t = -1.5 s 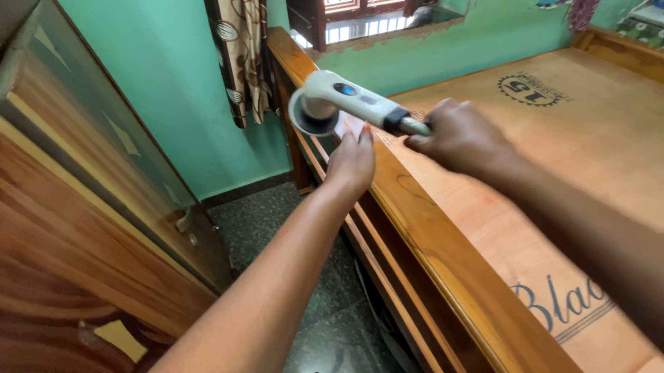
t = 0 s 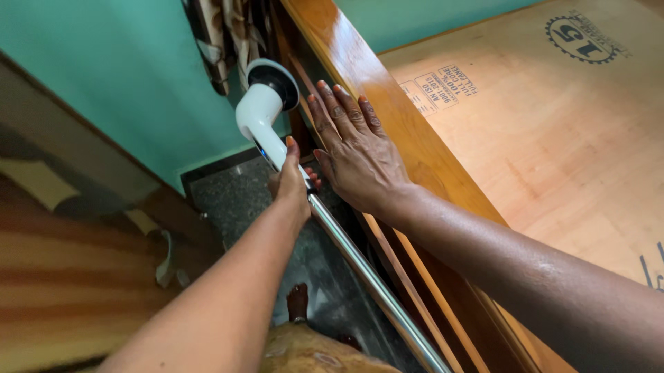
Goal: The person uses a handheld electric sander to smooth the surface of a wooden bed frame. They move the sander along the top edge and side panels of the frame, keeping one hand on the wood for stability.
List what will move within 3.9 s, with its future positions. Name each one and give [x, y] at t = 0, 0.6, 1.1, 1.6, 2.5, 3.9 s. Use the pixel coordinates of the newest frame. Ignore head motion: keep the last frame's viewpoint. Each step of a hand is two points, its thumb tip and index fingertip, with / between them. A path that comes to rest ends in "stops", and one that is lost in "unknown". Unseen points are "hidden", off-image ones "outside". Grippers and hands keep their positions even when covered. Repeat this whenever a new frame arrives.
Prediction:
white electric scrubber/sander with long metal handle: [287, 168] [288, 164] [286, 145] [258, 106] [272, 110] [290, 147]
left hand: [294, 141]/[299, 162] [292, 142]/[288, 156] [284, 120]/[274, 124] [253, 85]/[246, 90] [271, 88]/[262, 95] [294, 126]/[280, 127]
right hand: [319, 154]/[319, 96] [321, 105]/[323, 60] [327, 110]/[329, 67] [326, 105]/[328, 60] [318, 94]/[322, 49] [326, 101]/[333, 64]

